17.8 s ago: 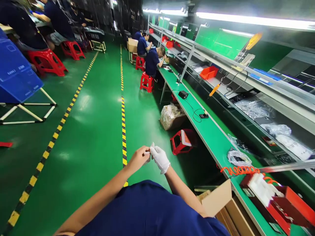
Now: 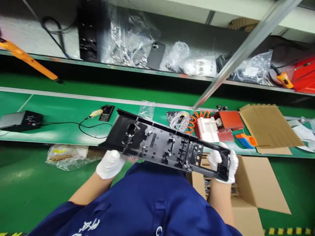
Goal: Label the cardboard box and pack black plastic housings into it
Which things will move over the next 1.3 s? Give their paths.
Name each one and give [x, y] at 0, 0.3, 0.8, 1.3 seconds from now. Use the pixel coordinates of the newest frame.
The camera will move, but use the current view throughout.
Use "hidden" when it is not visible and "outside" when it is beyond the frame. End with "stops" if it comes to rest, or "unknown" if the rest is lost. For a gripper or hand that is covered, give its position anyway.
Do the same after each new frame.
black plastic housing: [165, 147] [161, 147] [161, 148] [155, 146]

